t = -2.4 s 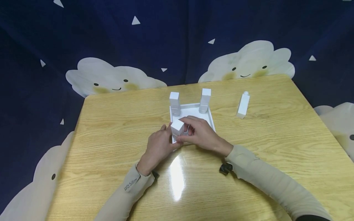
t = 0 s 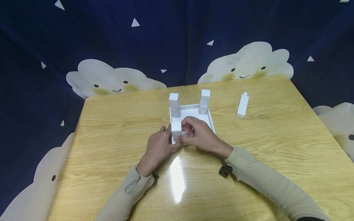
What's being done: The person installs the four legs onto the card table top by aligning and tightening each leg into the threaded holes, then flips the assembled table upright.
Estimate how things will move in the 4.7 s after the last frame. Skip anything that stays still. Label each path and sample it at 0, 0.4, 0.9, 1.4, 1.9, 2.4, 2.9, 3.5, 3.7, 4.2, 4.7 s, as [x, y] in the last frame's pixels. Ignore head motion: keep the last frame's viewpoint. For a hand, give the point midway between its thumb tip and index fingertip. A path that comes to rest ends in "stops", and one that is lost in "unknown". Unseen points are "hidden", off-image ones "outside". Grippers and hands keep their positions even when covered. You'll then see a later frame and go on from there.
right hand: [182, 133] [178, 132] [179, 134] [182, 133] [182, 134] [178, 133] [181, 132] [182, 134] [182, 134] [182, 134] [194, 129]

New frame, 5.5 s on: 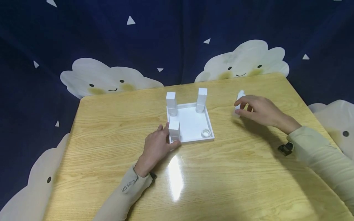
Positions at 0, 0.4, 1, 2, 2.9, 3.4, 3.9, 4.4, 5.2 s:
white square table leg: [240, 103] [240, 104] [239, 104] [240, 106] [235, 104] [234, 102] [227, 105] [223, 110] [212, 122]
right hand: [236, 109] [241, 105] [243, 104] [243, 105] [241, 104] [238, 106] [231, 110] [226, 116] [218, 127]

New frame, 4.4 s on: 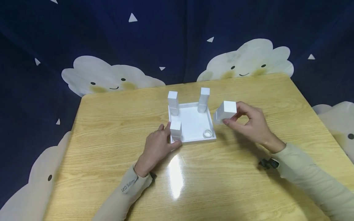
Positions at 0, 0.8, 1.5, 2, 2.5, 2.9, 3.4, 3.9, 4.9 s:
white square table leg: [226, 111] [215, 123] [213, 125] stops
right hand: [228, 117] [220, 127] [217, 130] [218, 131] [216, 130] [212, 129] [214, 129] [216, 129] [213, 127]

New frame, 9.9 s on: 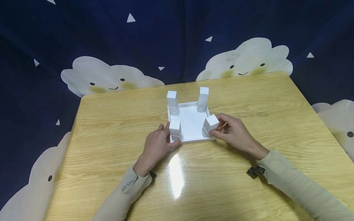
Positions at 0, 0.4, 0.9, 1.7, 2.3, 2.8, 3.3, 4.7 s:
left hand: [176, 132] [176, 132] [177, 134] [177, 133] [176, 132] [177, 133] [177, 133] [181, 140]
right hand: [212, 128] [214, 129] [214, 129] [214, 129] [215, 130] [216, 131] [215, 130] [211, 137]

